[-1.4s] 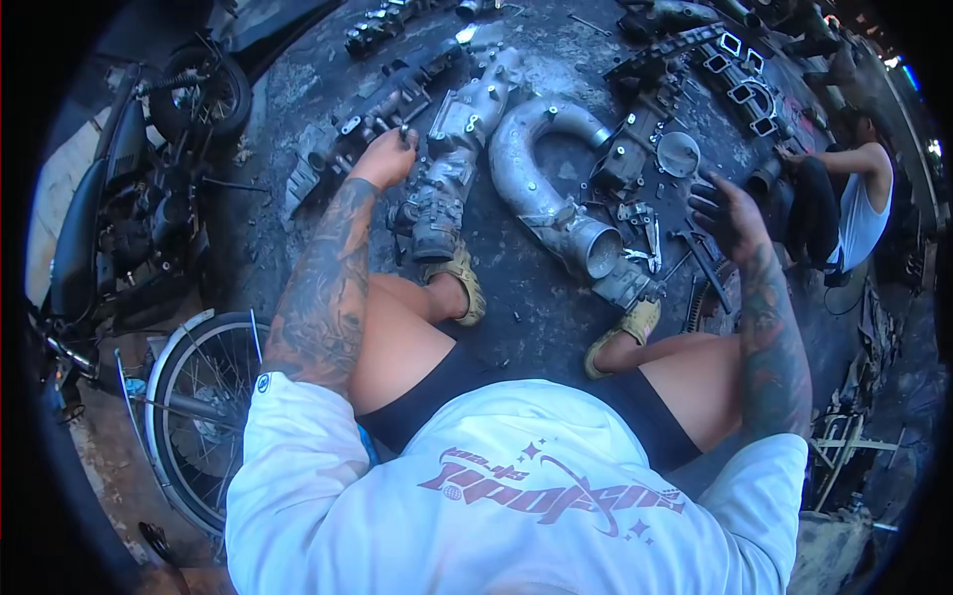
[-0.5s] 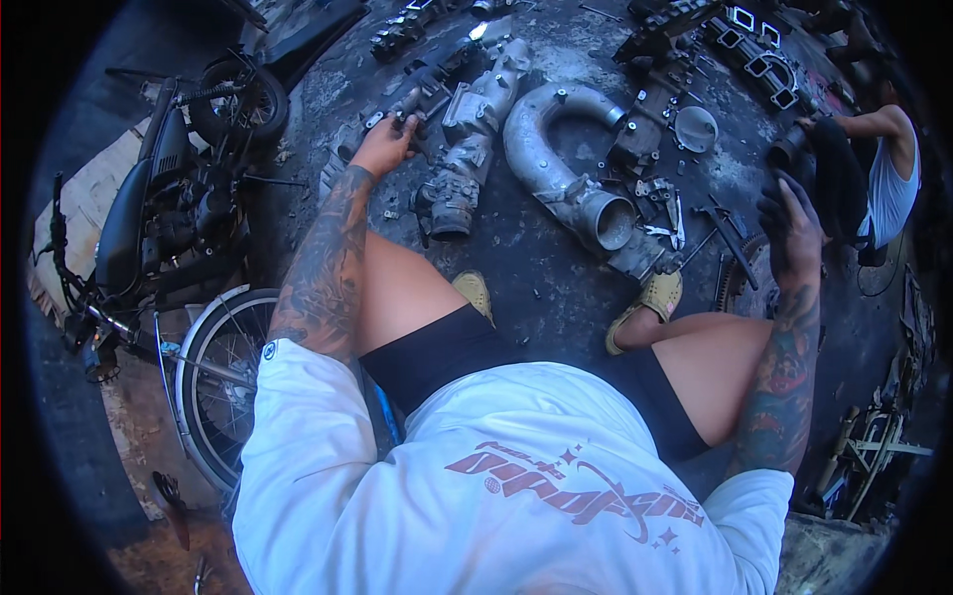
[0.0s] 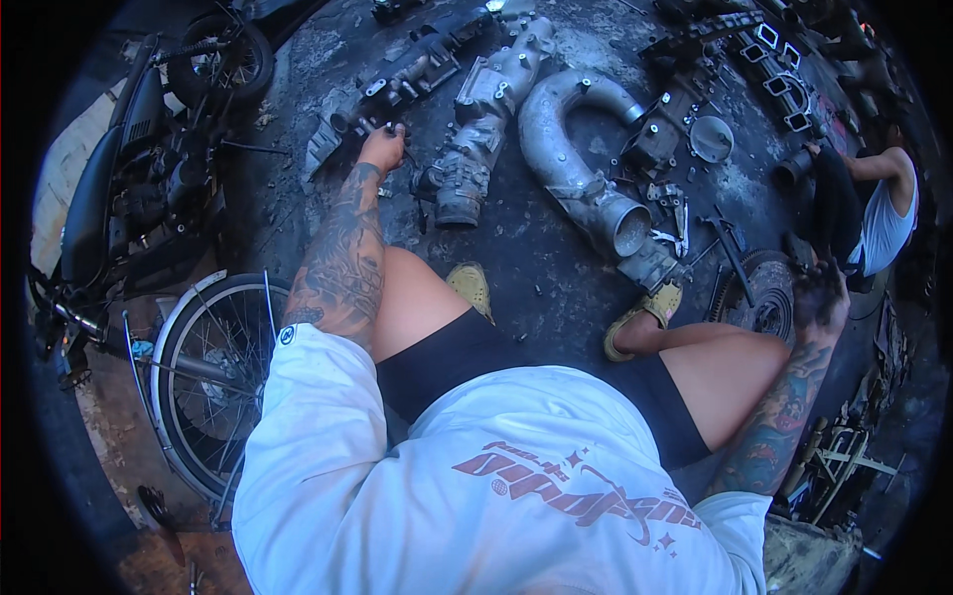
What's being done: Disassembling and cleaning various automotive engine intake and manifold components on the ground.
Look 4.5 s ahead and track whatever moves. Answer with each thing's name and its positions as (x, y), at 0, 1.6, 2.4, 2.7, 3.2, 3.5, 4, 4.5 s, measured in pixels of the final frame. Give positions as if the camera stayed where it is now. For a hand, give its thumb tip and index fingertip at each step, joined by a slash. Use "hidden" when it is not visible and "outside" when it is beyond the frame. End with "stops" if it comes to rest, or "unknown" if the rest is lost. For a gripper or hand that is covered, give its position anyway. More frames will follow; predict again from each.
claw hammer with black handle: (733, 256) (733, 256) (722, 250) (723, 231) (749, 140) (568, 170) (484, 165) (316, 105)
small silver combination wrench: (395, 129) hidden (359, 222) (357, 207) (362, 147) (353, 142) (331, 142) (215, 165)
small dark metal part with tubular end: (390, 129) (414, 163) (339, 203) (341, 192) (317, 150) (319, 145) (298, 152) (215, 200)
left hand: (401, 120)/(405, 134) (428, 154)/(426, 160) (354, 194)/(350, 210) (351, 184)/(350, 199) (323, 133)/(345, 135) (319, 132)/(338, 140) (297, 140)/(319, 138) (204, 186)/(219, 171)
right hand: (838, 268)/(830, 252) (641, 348)/(637, 347) (734, 293)/(738, 280) (705, 248)/(706, 260) (762, 210)/(770, 189) (602, 226)/(611, 214) (514, 213)/(523, 207) (361, 140)/(364, 122)

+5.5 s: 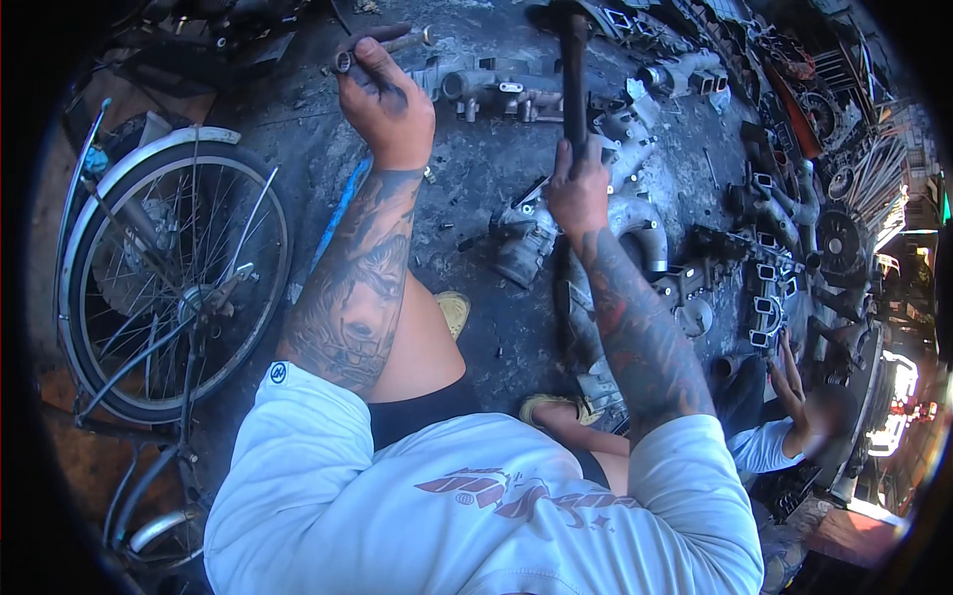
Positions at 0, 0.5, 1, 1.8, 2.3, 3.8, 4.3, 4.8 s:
claw hammer with black handle: (575, 82) (650, 115) (646, 122) (558, 209) (567, 179) (572, 303) (623, 285) (580, 220)
small silver combination wrench: (405, 40) (447, 50) (482, 59) (508, 59) (513, 70) (506, 146) hidden hidden
small dark metal part with tubular end: (350, 62) (392, 54) (424, 55) (453, 50) (460, 55) hidden hidden hidden
left hand: (368, 42)/(387, 37) (422, 34)/(433, 38) (460, 41)/(468, 43) (485, 43)/(495, 47) (494, 49)/(499, 57) (508, 161)/(507, 156) (458, 244)/(459, 244) (479, 233)/(482, 233)
right hand: (560, 146)/(573, 148) (623, 171)/(633, 173) (638, 165)/(636, 177) (560, 225)/(568, 227) (561, 219)/(563, 227) (565, 345)/(572, 337) (605, 371)/(631, 354) (513, 436)/(534, 379)

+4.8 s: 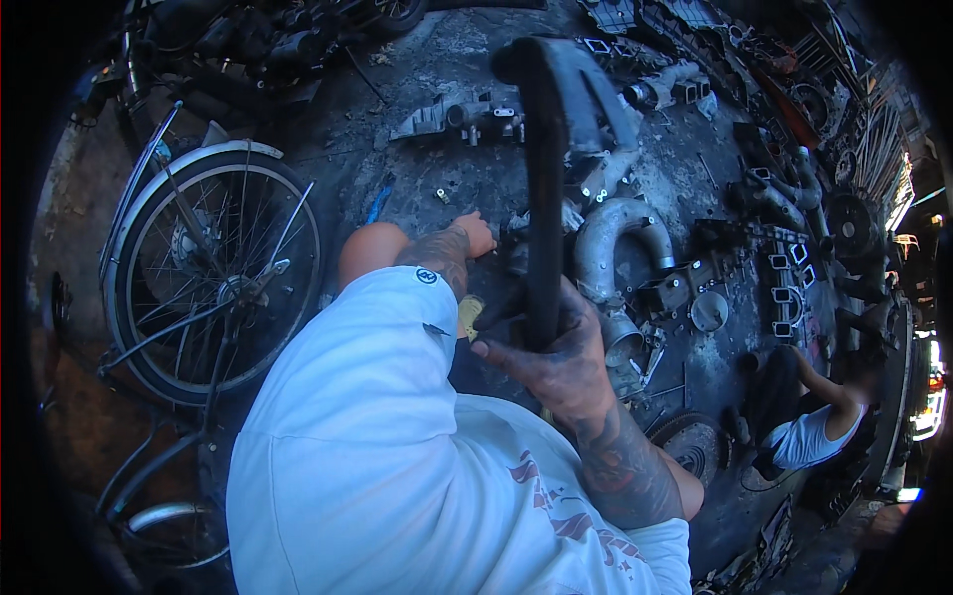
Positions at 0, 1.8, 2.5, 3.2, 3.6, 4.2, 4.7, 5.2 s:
claw hammer with black handle: (543, 178) (439, 123) (484, 187) (430, 93) (544, 186) (663, 249) (555, 247) (585, 260)
small silver combination wrench: hidden hidden hidden hidden hidden (527, 149) (498, 171) hidden
small dark metal part with tubular end: hidden hidden (300, 73) (340, 65) (360, 50) (492, 147) (479, 163) (491, 171)
left hand: (488, 243)/(492, 244) (278, 58)/(293, 48) (301, 69)/(310, 49) (365, 44)/(357, 37) (385, 47)/(388, 36) (511, 153)/(513, 155) (502, 163)/(498, 171) (500, 171)/(497, 181)
right hand: (489, 339)/(507, 290) (464, 141)/(469, 124) (520, 178)/(514, 167) (472, 143)/(477, 131) (579, 239)/(584, 231) (638, 281)/(636, 280) (566, 270)/(571, 271) (587, 268)/(592, 271)

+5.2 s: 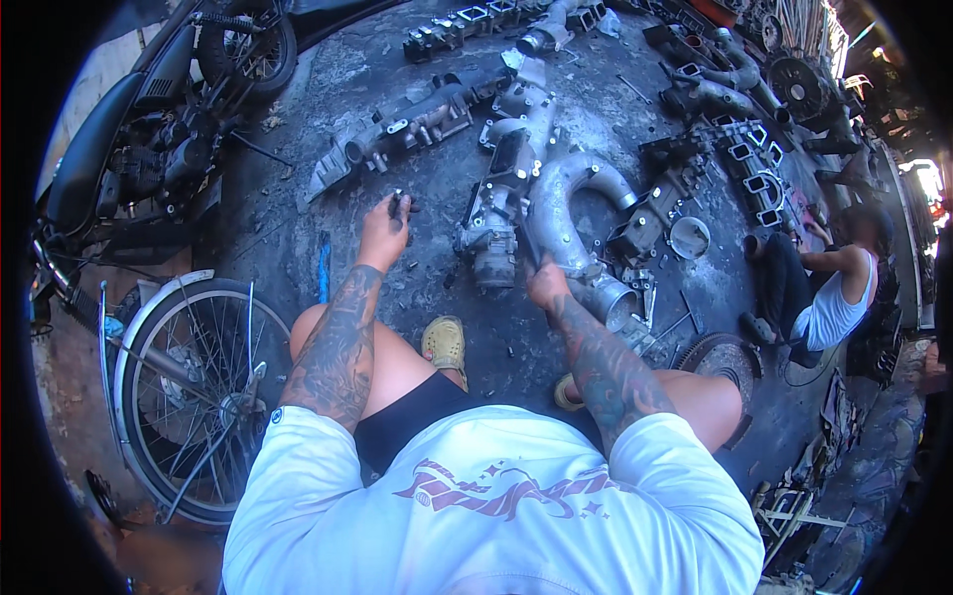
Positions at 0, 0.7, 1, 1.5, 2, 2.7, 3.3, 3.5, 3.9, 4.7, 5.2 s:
claw hammer with black handle: (529, 241) (529, 240) (546, 254) (545, 327) (545, 326) (531, 319) (545, 325) stops
small silver combination wrench: hidden hidden hidden (423, 251) (411, 289) (435, 300) (473, 334) (486, 346) stops
small dark metal part with tubular end: (396, 202) (413, 204) (409, 214) (409, 228) (411, 248) (436, 273) (460, 325) (427, 302) (410, 266) (435, 245) (570, 318)
small dark hex key tool: hidden hidden hidden hidden hidden hidden hidden (627, 401) hidden hidden (681, 265)
left hand: (403, 199)/(406, 208) (424, 198)/(418, 201) (425, 205)/(418, 211) (424, 224)/(416, 231) (426, 247)/(414, 239) (448, 279)/(435, 274) (472, 335)/(466, 317) (446, 310)/(440, 296) (424, 273)/(416, 263) (448, 251)/(443, 242) (575, 294)/(582, 305)
right hand: (534, 248)/(541, 248) (531, 257)/(542, 252) (545, 283)/(554, 286) (545, 347)/(553, 352) (539, 347)/(544, 350) (531, 359)/(534, 352) (666, 376)/(662, 384) (614, 405)/(629, 401) (626, 399)/(636, 411) (657, 356)/(645, 355) (673, 265)/(679, 262)

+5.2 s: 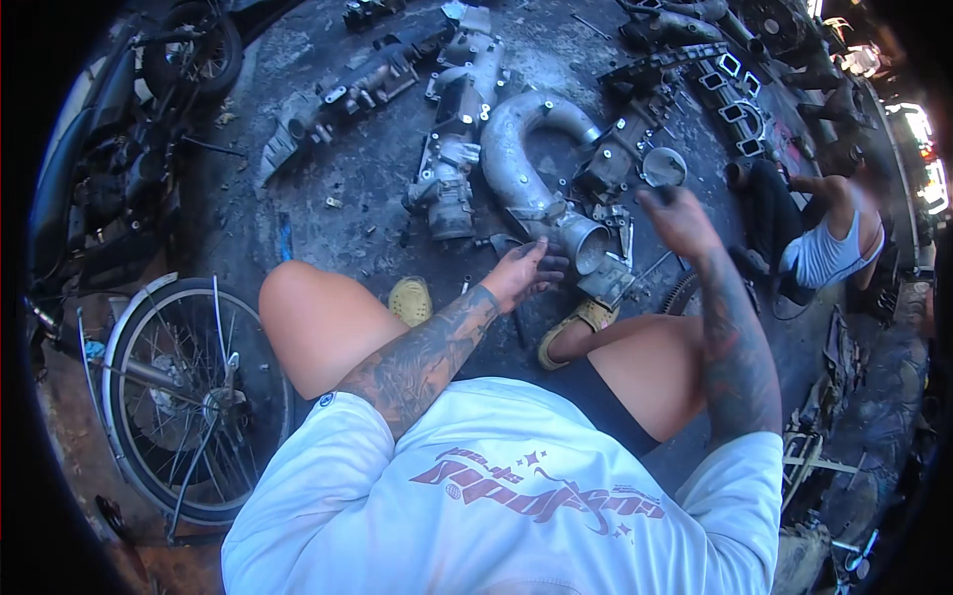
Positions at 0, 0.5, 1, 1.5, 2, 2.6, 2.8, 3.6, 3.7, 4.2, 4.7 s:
small dark metal part with tubular end: (539, 262) (509, 236) (509, 232) (509, 236) (514, 237) (509, 220) (520, 225) (529, 217) (535, 219) (513, 222) (443, 249)
small dark hex key tool: (655, 195) (523, 219) (512, 219) (518, 225) (522, 224) (512, 206) (517, 208) (538, 209) (538, 210) (668, 171) (642, 281)
left hand: (540, 235)/(552, 247) (497, 216)/(511, 226) (505, 215)/(512, 224) (505, 221)/(513, 227) (509, 223)/(516, 227) (497, 199)/(507, 206) (511, 204)/(517, 210) (528, 214)/(537, 207) (531, 211)/(540, 205) (501, 205)/(515, 209) (440, 224)/(457, 237)
right hand: (645, 195)/(653, 192) (521, 214)/(529, 226) (520, 215)/(527, 225) (518, 229)/(526, 222) (524, 226)/(535, 221) (506, 201)/(510, 207) (511, 212)/(519, 215) (551, 223)/(561, 222) (552, 219)/(561, 218) (657, 180)/(662, 172) (639, 287)/(638, 281)

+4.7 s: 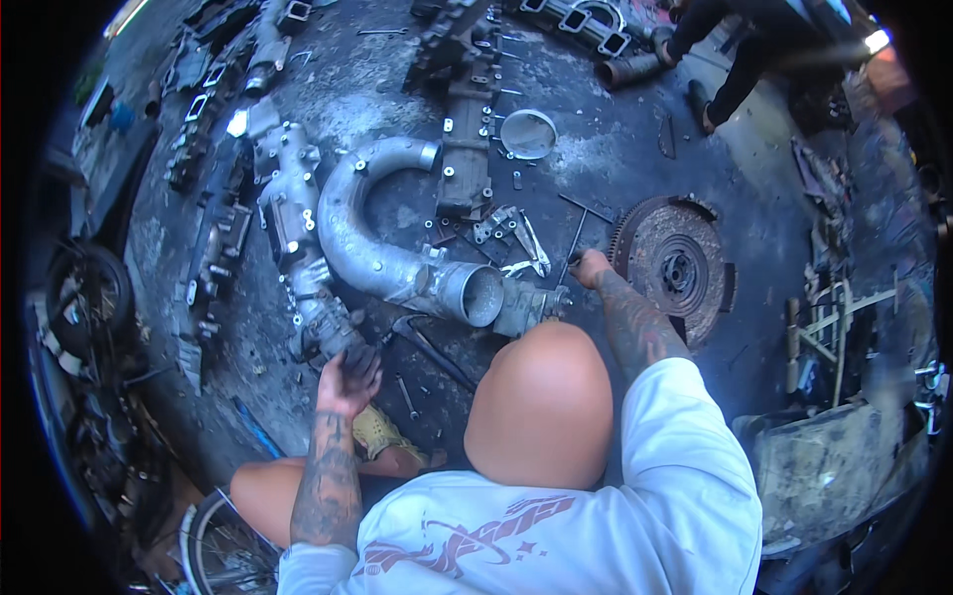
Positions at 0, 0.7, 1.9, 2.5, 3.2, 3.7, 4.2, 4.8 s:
small dark metal part with tubular end: (357, 366) (392, 396) hidden hidden hidden hidden hidden hidden
silver locking pliers: (529, 250) (528, 241) hidden hidden (449, 342) (380, 370) (386, 359) (409, 380)
left hand: (340, 347)/(364, 345) (420, 410)/(416, 394) (582, 369)/(587, 341) (364, 431)/(378, 413) (385, 374)/(375, 355) (375, 360)/(378, 373) (373, 359)/(369, 346) (422, 370)/(394, 342)
right hand: (573, 269)/(570, 262) (523, 267)/(522, 267) (425, 426)/(409, 383) (277, 575)/(209, 491) (420, 351)/(425, 301) (409, 349)/(404, 358) (429, 335)/(423, 341) (475, 336)/(461, 329)

